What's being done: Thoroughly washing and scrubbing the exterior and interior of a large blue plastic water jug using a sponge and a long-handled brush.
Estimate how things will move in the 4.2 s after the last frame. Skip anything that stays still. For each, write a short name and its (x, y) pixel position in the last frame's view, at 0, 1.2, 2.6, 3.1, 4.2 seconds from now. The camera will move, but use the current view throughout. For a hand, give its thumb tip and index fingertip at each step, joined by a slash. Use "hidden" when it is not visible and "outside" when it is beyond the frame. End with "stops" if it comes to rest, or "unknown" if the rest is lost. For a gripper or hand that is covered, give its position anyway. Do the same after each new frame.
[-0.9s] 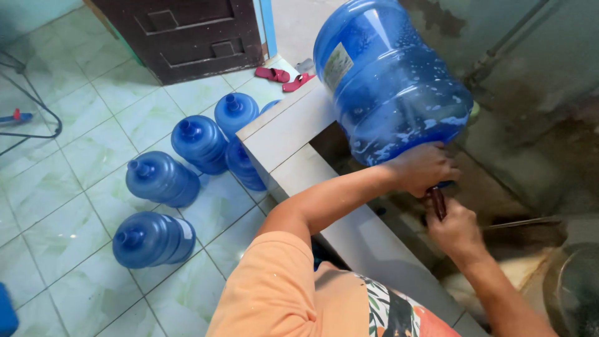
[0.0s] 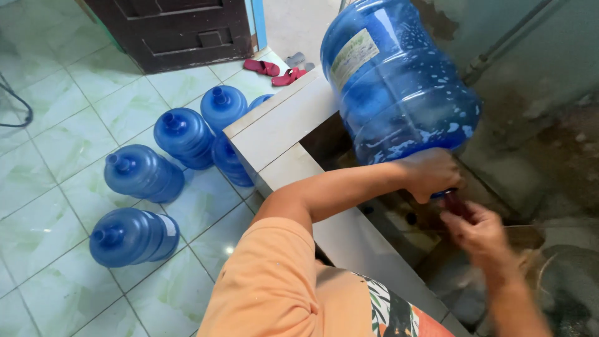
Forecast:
large blue water jug: (398, 84) (401, 72) (417, 61) (407, 65) (416, 75)
long brush with dark red handle: (456, 206) (520, 167) (494, 139) (482, 102) (499, 156)
left hand: (426, 194)/(443, 188) (464, 150)/(478, 123) (428, 120)/(438, 90) (423, 123)/(431, 90) (430, 129)/(437, 96)
right hand: (438, 216)/(438, 205) (513, 183)/(533, 175) (492, 122)/(468, 144) (485, 61)/(458, 112) (504, 123)/(467, 153)

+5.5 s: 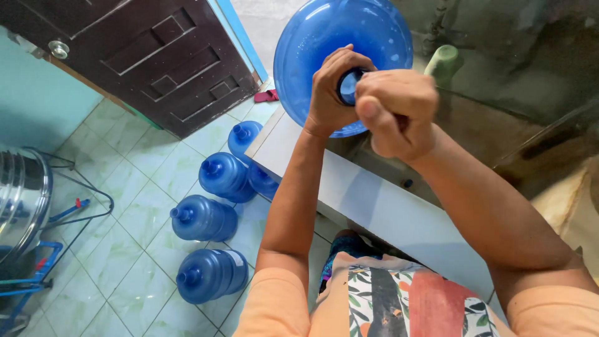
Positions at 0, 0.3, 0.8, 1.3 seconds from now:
large blue water jug: (343, 64) (353, 64) (350, 58) (325, 82)
long brush with dark red handle: (388, 110) (386, 77) (379, 110) (376, 132)
left hand: (379, 96)/(368, 71) (381, 97)/(376, 75) (378, 97)/(372, 75) (371, 108)/(343, 88)
right hand: (367, 88)/(374, 107) (355, 53)/(370, 91) (349, 86)/(364, 107) (399, 123)/(385, 147)

